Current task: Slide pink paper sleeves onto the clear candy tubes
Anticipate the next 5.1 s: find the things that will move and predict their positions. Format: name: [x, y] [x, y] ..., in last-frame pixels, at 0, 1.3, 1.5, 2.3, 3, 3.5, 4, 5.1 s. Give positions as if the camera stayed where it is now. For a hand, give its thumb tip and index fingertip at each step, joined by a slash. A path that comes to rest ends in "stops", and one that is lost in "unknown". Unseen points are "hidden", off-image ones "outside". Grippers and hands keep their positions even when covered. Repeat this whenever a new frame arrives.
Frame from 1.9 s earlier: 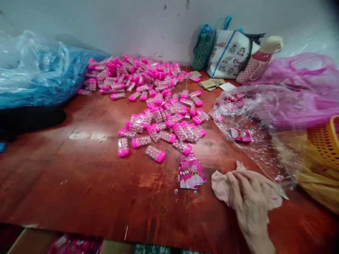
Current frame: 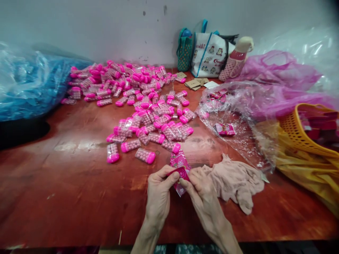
pink printed sleeve: [179, 178] [171, 171] [171, 173] [163, 170] [144, 166] [131, 166] [134, 166] [151, 162]
clear candy tube with pink cap: [171, 146] [171, 146] [171, 146] [171, 146] [170, 149] [157, 186] [164, 184] [165, 179]
left hand: [180, 173]/[181, 176] [170, 169]/[165, 166] [168, 172]/[162, 177] [167, 175]/[166, 175] [140, 163]/[139, 160] [127, 165]/[124, 163] [129, 167]/[127, 161] [154, 170]/[156, 164]
right hand: [183, 179]/[183, 187] [177, 172]/[173, 179] [176, 174]/[173, 180] [173, 173]/[168, 176] [172, 152]/[172, 146] [159, 175]/[153, 164] [154, 184]/[162, 170] [154, 184]/[161, 169]

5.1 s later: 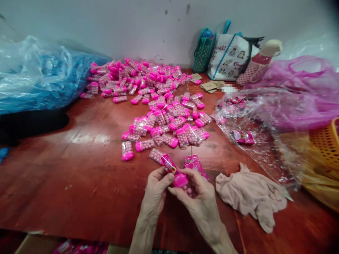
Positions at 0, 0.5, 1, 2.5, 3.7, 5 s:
pink printed sleeve: [169, 165] [170, 163] [170, 168] [162, 164] [167, 164] [171, 162]
clear candy tube with pink cap: [183, 184] [183, 185] [182, 183] [177, 180] [180, 179] [181, 177]
left hand: [174, 174]/[174, 167] [178, 176]/[181, 173] [179, 178]/[183, 172] [168, 169]/[176, 167] [171, 167]/[181, 167] [176, 169]/[184, 170]
right hand: [172, 188]/[179, 173] [173, 189]/[181, 187] [171, 189]/[177, 190] [174, 185]/[170, 177] [175, 183]/[177, 189] [178, 179]/[178, 187]

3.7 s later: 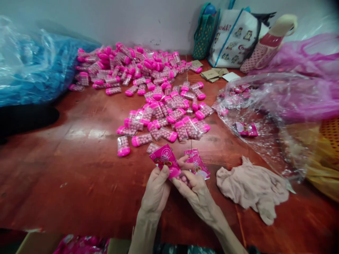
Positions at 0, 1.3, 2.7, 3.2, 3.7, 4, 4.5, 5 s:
pink printed sleeve: [165, 160] [169, 158] [191, 155] [194, 157] [198, 157] [210, 163] [200, 157] [193, 154]
clear candy tube with pink cap: [179, 176] [180, 173] [186, 176] [185, 180] [187, 175] [191, 178] [190, 176] [185, 170]
left hand: [169, 164]/[180, 163] [174, 166]/[183, 166] [197, 182]/[194, 178] [195, 184]/[190, 179] [188, 181]/[189, 181] [191, 185]/[193, 181] [190, 182]/[192, 182] [187, 176]/[189, 177]

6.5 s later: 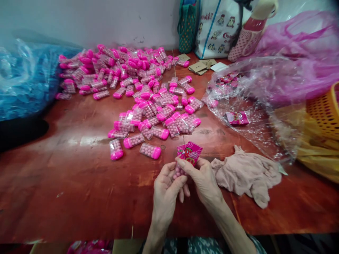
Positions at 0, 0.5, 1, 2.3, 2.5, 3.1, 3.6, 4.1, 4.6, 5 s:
pale pink cloth: [247, 174] [247, 174] [247, 174] [248, 171] [254, 172] [247, 175] stops
pink printed sleeve: [190, 155] [173, 162] [170, 162] hidden hidden hidden hidden hidden hidden hidden
clear candy tube with pink cap: [180, 169] [181, 176] [174, 173] hidden hidden hidden hidden hidden hidden hidden
pink printed sleeve: hidden hidden hidden [192, 162] [192, 162] [192, 157] [185, 158] [179, 160] [168, 160] [164, 160]
left hand: [185, 175]/[184, 170] [170, 167]/[176, 167] [174, 170]/[177, 168] unknown
right hand: [180, 161]/[180, 168] [171, 188]/[173, 179] [173, 180]/[179, 187] [228, 161]/[225, 165] [213, 158]/[217, 154] [199, 156]/[195, 161] [198, 159]/[196, 167] [185, 162]/[183, 173] [178, 164]/[178, 176] [168, 165]/[172, 177]

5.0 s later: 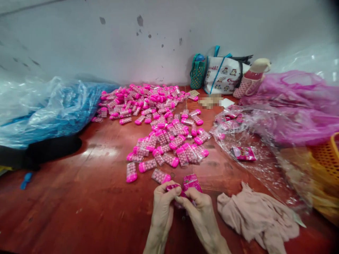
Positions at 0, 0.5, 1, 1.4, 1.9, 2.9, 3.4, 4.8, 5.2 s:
pink printed sleeve: [175, 190] [174, 195] [175, 194] [175, 192] [174, 196] [146, 195] [143, 196] [146, 194] [145, 190]
clear candy tube with pink cap: [161, 177] [161, 177] [161, 177] [161, 177] [161, 177] [162, 177] [154, 207] [167, 198] [167, 197]
left hand: [181, 188]/[179, 190] [174, 185]/[173, 186] [169, 189]/[166, 189] [172, 190]/[171, 185] [173, 189]/[175, 192] [136, 186]/[136, 190] [133, 187]/[132, 195] [137, 188]/[137, 193] [146, 184]/[140, 182]
right hand: [179, 196]/[182, 209] [180, 190]/[181, 199] [181, 190]/[179, 195] [182, 190]/[180, 195] [179, 191]/[179, 200] [166, 181]/[166, 177] [165, 210]/[152, 195] [166, 207]/[169, 199] [170, 204]/[169, 200]

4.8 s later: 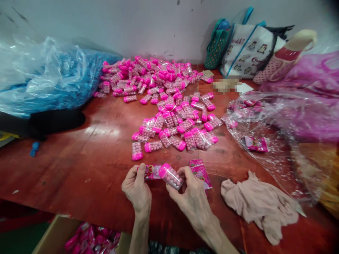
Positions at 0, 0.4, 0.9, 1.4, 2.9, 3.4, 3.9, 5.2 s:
pink printed sleeve: [153, 172] [152, 168] [155, 161] [158, 157] [178, 158] [183, 157] [188, 160] [198, 169]
clear candy tube with pink cap: [172, 177] [171, 176] [173, 175] [176, 171] [179, 182] [179, 176] [180, 174] [184, 183]
left hand: [143, 165]/[143, 171] [152, 163]/[146, 161] [160, 159]/[163, 152] [167, 159]/[177, 157] [178, 172]/[184, 181] [180, 172]/[181, 173] [185, 174]/[183, 173] [193, 188]/[186, 164]
right hand: [172, 185]/[175, 178] [176, 183]/[175, 179] [174, 184]/[175, 177] [176, 177]/[178, 166] [185, 168]/[181, 169] [184, 169]/[178, 174] [187, 166]/[184, 168] [186, 170]/[185, 177]

